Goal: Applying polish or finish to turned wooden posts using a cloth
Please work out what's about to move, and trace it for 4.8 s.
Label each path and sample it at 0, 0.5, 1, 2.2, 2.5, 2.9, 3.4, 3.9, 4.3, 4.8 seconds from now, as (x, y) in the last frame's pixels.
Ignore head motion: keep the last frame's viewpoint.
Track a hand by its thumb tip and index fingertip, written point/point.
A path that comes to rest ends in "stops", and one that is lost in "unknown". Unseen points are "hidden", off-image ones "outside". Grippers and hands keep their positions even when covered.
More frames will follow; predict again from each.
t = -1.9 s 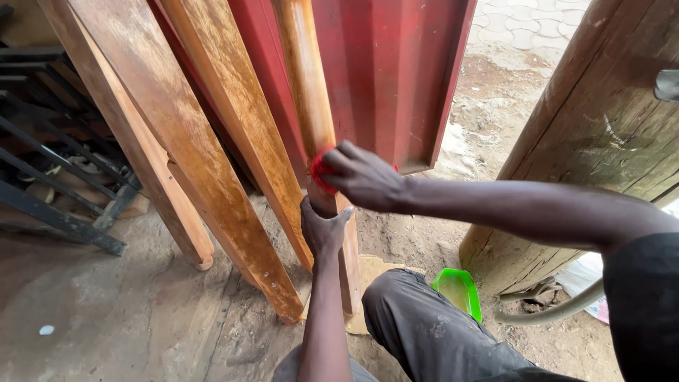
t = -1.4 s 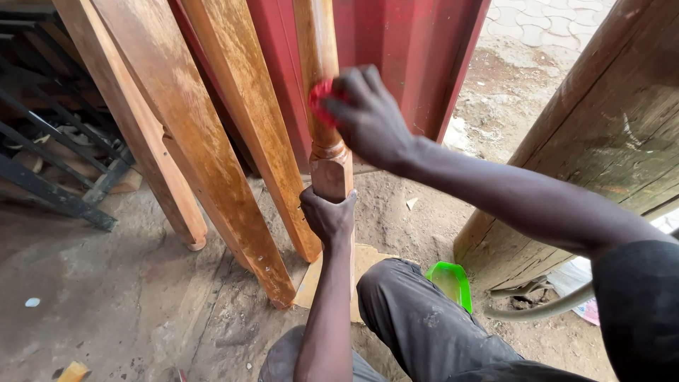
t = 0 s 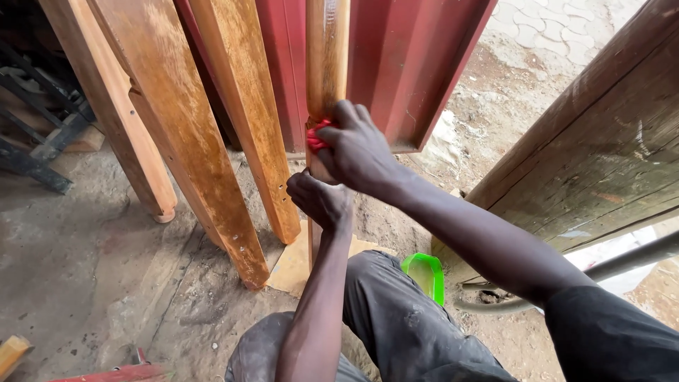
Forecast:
turned wooden post: (325, 125) (325, 129) (324, 129) (310, 133) (311, 133) (313, 130) (311, 132) (311, 133) (312, 131) (312, 137)
red cloth: (317, 137) (336, 125) (336, 126) (326, 139) (316, 140) (350, 128) (344, 129) (340, 129) (344, 136) (377, 166)
left hand: (334, 178)/(307, 172) (338, 173)/(307, 169) (341, 174)/(308, 168) (332, 179)/(291, 154) (332, 180)/(293, 153) (333, 179)/(291, 153) (333, 179)/(293, 152) (332, 180)/(294, 151) (336, 181)/(297, 152) (325, 184)/(292, 153)
right hand: (324, 150)/(323, 141) (344, 132)/(340, 123) (340, 132)/(334, 125) (329, 136)/(323, 137) (321, 148)/(321, 149) (350, 126)/(349, 130) (345, 128)/(340, 126) (344, 128)/(333, 124) (347, 151)/(337, 140) (390, 199)/(361, 176)

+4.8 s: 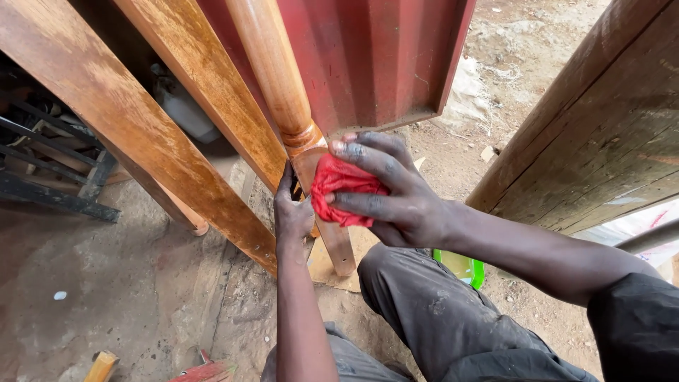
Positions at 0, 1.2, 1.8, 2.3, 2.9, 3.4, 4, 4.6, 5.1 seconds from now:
turned wooden post: (302, 140) (304, 142) (301, 139) (301, 138) (300, 139) (300, 145) (304, 150) (309, 141) (298, 118)
red cloth: (342, 191) (360, 254) (343, 264) (345, 266) (357, 238) (450, 211) (448, 254) (460, 250) (466, 248)
left hand: (324, 187)/(286, 160) (328, 185)/(293, 157) (325, 183)/(285, 158) (326, 184)/(284, 159) (323, 183)/(284, 159) (332, 186)/(300, 161) (336, 186)/(309, 165) (344, 170)/(295, 183) (339, 164)/(305, 164)
right hand: (359, 228)/(328, 203) (402, 285)/(353, 282) (376, 298)/(335, 295) (370, 297)/(339, 296) (403, 266)/(356, 254) (447, 203)/(446, 202) (452, 255)/(453, 263) (458, 250)/(458, 246) unknown

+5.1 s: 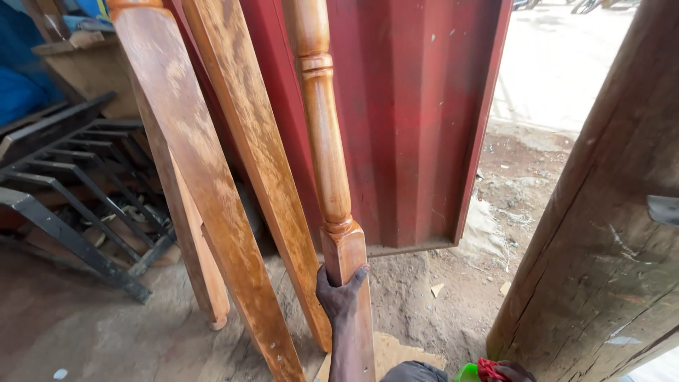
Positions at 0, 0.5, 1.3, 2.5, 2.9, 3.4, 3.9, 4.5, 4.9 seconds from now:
turned wooden post: (339, 227) (357, 228) (356, 229) (360, 225) stops
red cloth: outside outside outside (363, 233) (367, 234) (386, 232) (387, 227) (379, 262) (388, 225)
left hand: (366, 267)/(338, 264) (374, 267)/(359, 260) (369, 276)/(346, 261) (379, 286)/(348, 272) (379, 286)/(348, 273) (372, 289)/(348, 269) (369, 289)/(341, 265) (378, 292)/(346, 265) (376, 304)/(348, 274)

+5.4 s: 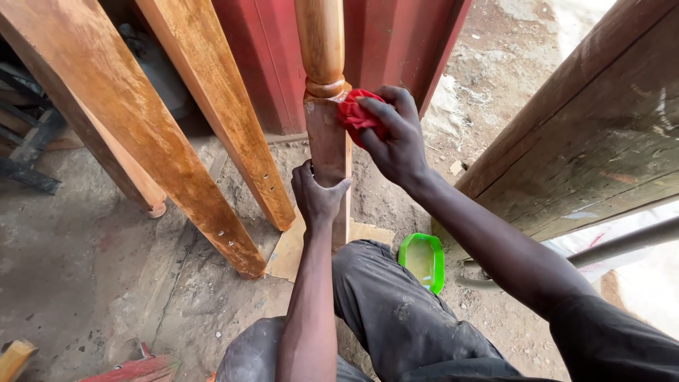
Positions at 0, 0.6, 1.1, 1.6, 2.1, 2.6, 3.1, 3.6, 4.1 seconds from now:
turned wooden post: (326, 93) (329, 96) (332, 97) (329, 92) (322, 91) (312, 92) (296, 99) (305, 94) (303, 98)
red cloth: (359, 114) (327, 99) (320, 105) (342, 82) (363, 94) (353, 124) (334, 135) (337, 171) (345, 175)
left hand: (349, 182)/(315, 162) (354, 180)/(313, 173) (354, 179)/(312, 173) (355, 183)/(315, 174) (340, 186)/(311, 172) (326, 189)/(301, 169) (301, 183)/(298, 175) (323, 200)/(302, 178) (328, 200)/(305, 181)
right hand: (361, 121)/(361, 101) (326, 112)/(326, 100) (323, 111)/(320, 99) (343, 93)/(342, 81) (372, 99)/(369, 84) (357, 130)/(356, 120) (337, 143)/(339, 131) (342, 179)/(338, 168) (348, 167)/(347, 158)

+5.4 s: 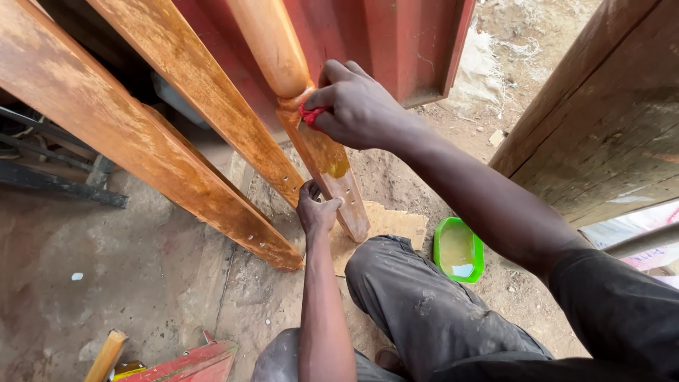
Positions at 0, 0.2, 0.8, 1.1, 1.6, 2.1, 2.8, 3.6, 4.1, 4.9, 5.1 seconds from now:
turned wooden post: (297, 104) (296, 104) (297, 103) (300, 104) (300, 101) (299, 102) (300, 107) (303, 113) (310, 130) (312, 144) (310, 144)
red cloth: (311, 115) (323, 88) (339, 157) (332, 146) (352, 197) (361, 183) (359, 206) (361, 206) (375, 206) (374, 236) (371, 222)
left hand: (340, 199)/(319, 183) (340, 198)/(317, 182) (342, 202)/(314, 180) (346, 201)/(311, 181) (346, 214)/(323, 192) (338, 205)/(324, 190) (334, 188)/(321, 183) (350, 189)/(327, 188) (353, 189)/(332, 190) stops
right hand: (312, 115)/(305, 120) (324, 87)/(314, 83) (340, 175)/(332, 159) (330, 155)/(324, 144) (359, 209)/(351, 201) (362, 184)/(364, 171) (362, 209)/(362, 198) (361, 200)/(364, 193) (378, 198)/(375, 199) (375, 231)/(370, 226) (371, 214)/(370, 207)

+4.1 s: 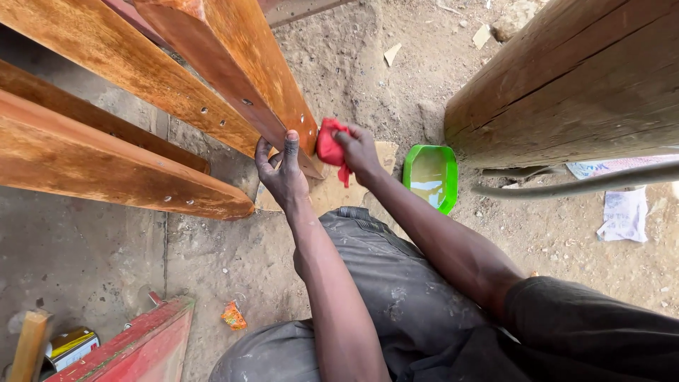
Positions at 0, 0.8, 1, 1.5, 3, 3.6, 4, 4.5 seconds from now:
turned wooden post: (217, 37) (225, 63) (223, 62) (222, 67) outside outside outside outside
red cloth: (332, 143) (334, 175) (328, 164) (334, 183) (329, 74) outside (257, 24) (293, 81)
left hand: (297, 131)/(270, 132) (293, 128)/(274, 132) (291, 127)/(273, 133) (286, 130)/(272, 135) (261, 135)/(232, 125) (282, 115)/(190, 102) (243, 112)/(182, 97) (220, 105)/(169, 87)
right hand: (335, 132)/(332, 134) (334, 169)/(329, 163) (327, 154)/(325, 144) (335, 178)/(330, 171) (332, 62)/(327, 43) outside (243, 15)/outside (292, 68)/(289, 51)

